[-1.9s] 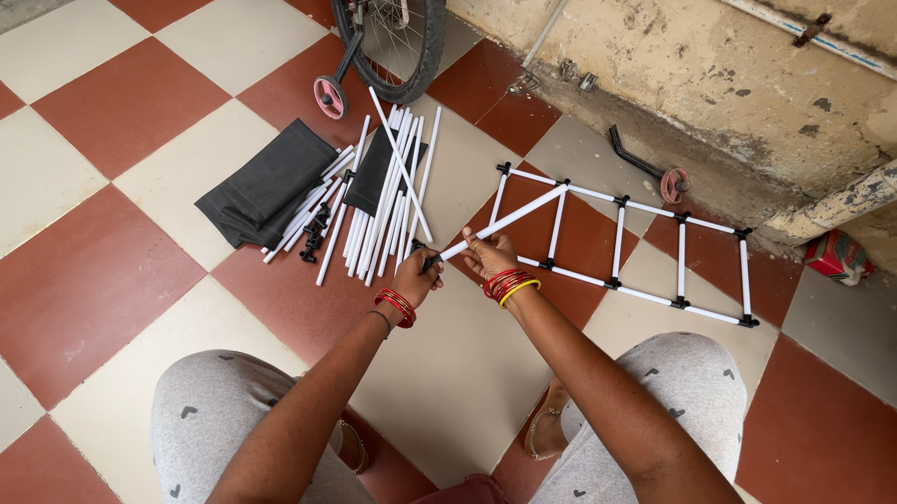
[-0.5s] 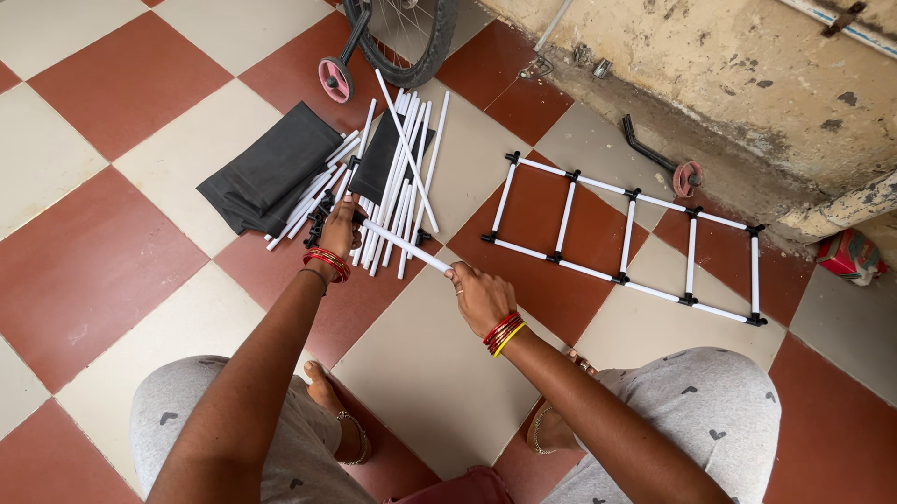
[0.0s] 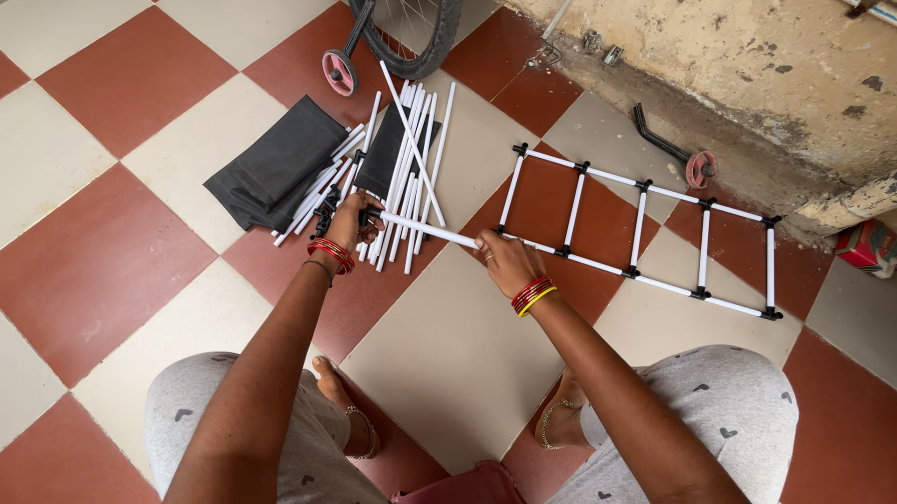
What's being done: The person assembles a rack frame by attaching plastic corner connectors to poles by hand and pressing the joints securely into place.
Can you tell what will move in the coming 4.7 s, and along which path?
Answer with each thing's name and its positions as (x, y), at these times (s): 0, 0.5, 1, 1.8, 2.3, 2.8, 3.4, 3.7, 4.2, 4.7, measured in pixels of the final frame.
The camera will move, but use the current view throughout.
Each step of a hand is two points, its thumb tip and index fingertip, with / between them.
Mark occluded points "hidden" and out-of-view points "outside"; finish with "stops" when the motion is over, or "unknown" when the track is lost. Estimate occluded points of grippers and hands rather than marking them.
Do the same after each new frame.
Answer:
white plastic pole: (432, 231) (422, 242) (433, 241) (420, 238) (423, 229) (427, 240) (452, 238) (452, 250) (451, 267) (412, 241)
black corner connector: (369, 217) (365, 222) (372, 221) (364, 213) (366, 213) (368, 217) (385, 232) (392, 265) hidden hidden
left hand: (358, 193)/(377, 206) (350, 198)/(365, 226) (366, 200)/(377, 220) (354, 187)/(367, 212) (354, 185)/(366, 211) (359, 191)/(371, 216) (373, 208)/(396, 230) (393, 239)/(399, 260) (417, 287)/(421, 298) (390, 287)/(397, 303)
right hand: (482, 245)/(481, 253) (471, 260)/(473, 259) (476, 247)/(479, 271) (471, 256)/(469, 266) (473, 240)/(477, 244) (484, 254)/(485, 266) (502, 237)/(503, 255) (504, 245)/(497, 248) (485, 246)/(481, 243) (470, 242)/(474, 221)

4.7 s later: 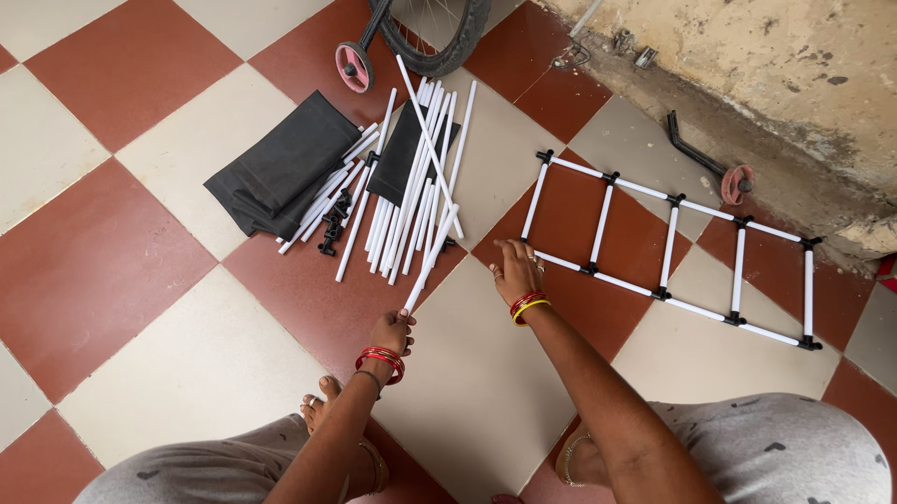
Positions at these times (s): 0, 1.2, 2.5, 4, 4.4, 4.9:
white plastic pole: (430, 260) (423, 273) (461, 264) (503, 280) stops
black corner connector: (448, 244) (455, 261) (571, 216) (570, 225) stops
left hand: (406, 309)/(413, 326) (405, 320)/(415, 334) (423, 307)/(430, 327) (453, 323)/(457, 346) stops
right hand: (493, 265)/(499, 241) (466, 276)/(454, 258) (563, 220)/(563, 207) (563, 227)/(562, 217) stops

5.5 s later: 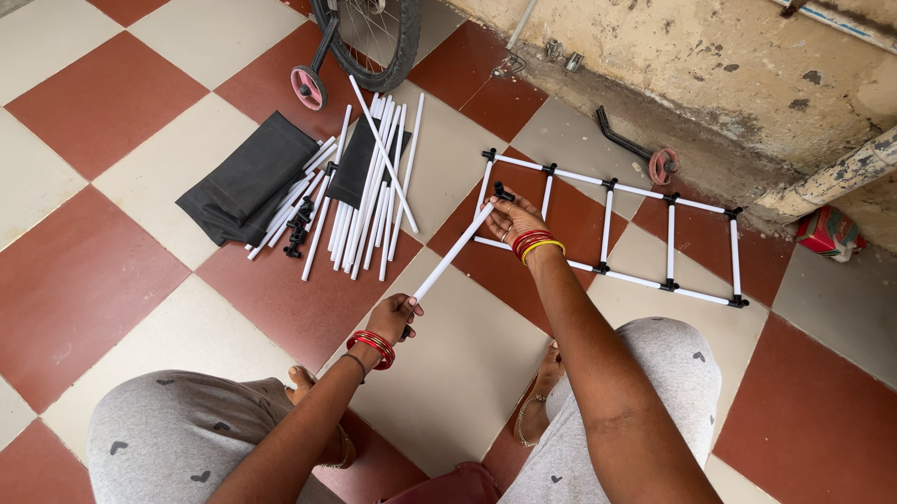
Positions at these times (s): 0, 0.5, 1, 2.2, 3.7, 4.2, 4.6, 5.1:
white plastic pole: (453, 253) (450, 253) (456, 252) (445, 256) (416, 241) (407, 264) (399, 272) (386, 253)
black corner connector: hidden hidden hidden hidden (446, 309) (460, 317) (452, 326) (451, 312)
black corner connector: (502, 192) (494, 188) (498, 195) (491, 208) (393, 170) (356, 209) (350, 216) (334, 207)
left hand: (411, 296)/(419, 317) (414, 293)/(421, 314) (414, 295)/(418, 316) (406, 294)/(408, 315) (361, 232)/(364, 238) (332, 201)/(337, 209) (342, 196)/(344, 204) (325, 190)/(338, 195)
right hand: (495, 200)/(503, 189) (490, 195)/(494, 198) (507, 193)/(506, 177) (494, 196)/(491, 201) (427, 267)/(423, 258) (430, 286)/(422, 276) (419, 293)/(410, 281) (431, 298)/(421, 268)

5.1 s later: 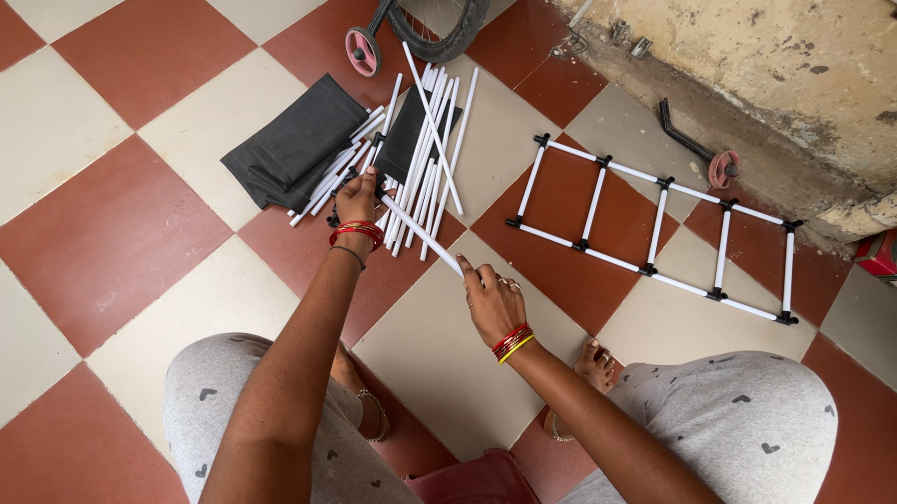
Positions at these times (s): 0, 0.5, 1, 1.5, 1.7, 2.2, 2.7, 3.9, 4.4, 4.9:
white plastic pole: (428, 239) (430, 240) (430, 235) (431, 236) (430, 245) (420, 238) (417, 242) (446, 230) (470, 243) (478, 260)
black corner connector: (489, 307) (490, 292) (490, 277) (493, 294) (494, 301) (485, 300) (476, 299) (482, 292) (475, 301) (482, 306)
black corner connector: (377, 186) (380, 183) (371, 189) (373, 186) (376, 188) (359, 190) (361, 186) (414, 163) (468, 188) (477, 216)
left hand: (371, 167)/(382, 174) (371, 166)/(385, 175) (363, 166)/(375, 175) (363, 168)/(376, 179) (366, 170)/(381, 181) (344, 172)/(359, 182) (349, 167)/(366, 175) (372, 182)/(382, 186) (451, 271)/(456, 266) (463, 309)/(468, 308)
right hand: (470, 290)/(463, 259) (466, 279)/(461, 262) (469, 270)/(467, 251) (475, 271)/(467, 256) (471, 275)/(451, 280) (469, 275)/(471, 264) (460, 272)/(446, 287) (493, 275)/(465, 268) (480, 291)/(467, 277) (482, 289)/(481, 285)

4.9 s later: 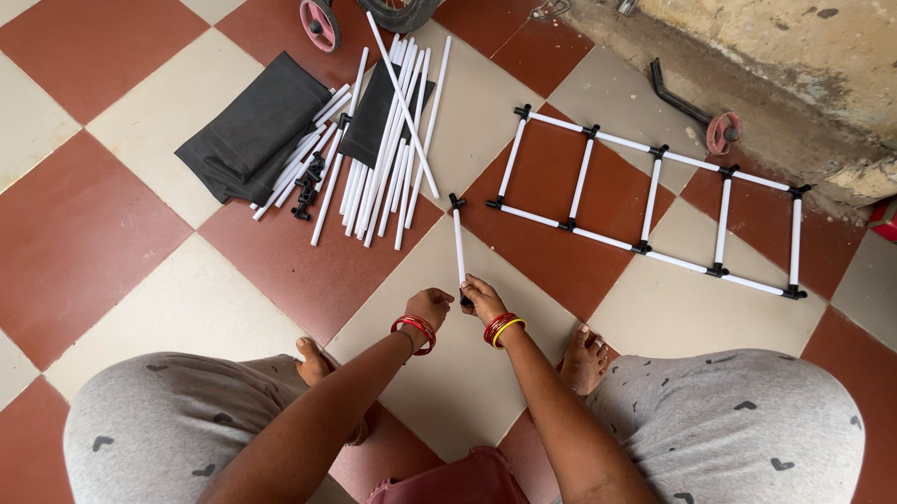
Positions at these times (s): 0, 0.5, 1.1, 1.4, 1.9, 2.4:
left hand: (445, 303)/(450, 301) (453, 313)/(456, 309) (452, 324)/(455, 318) (452, 297)/(455, 293) (418, 255)/(414, 239) (417, 246)/(413, 216)
right hand: (463, 281)/(463, 275) (466, 302)/(455, 298) (466, 312)/(459, 304) (473, 318)/(459, 300) (450, 283)/(444, 264) (475, 285)/(467, 272)

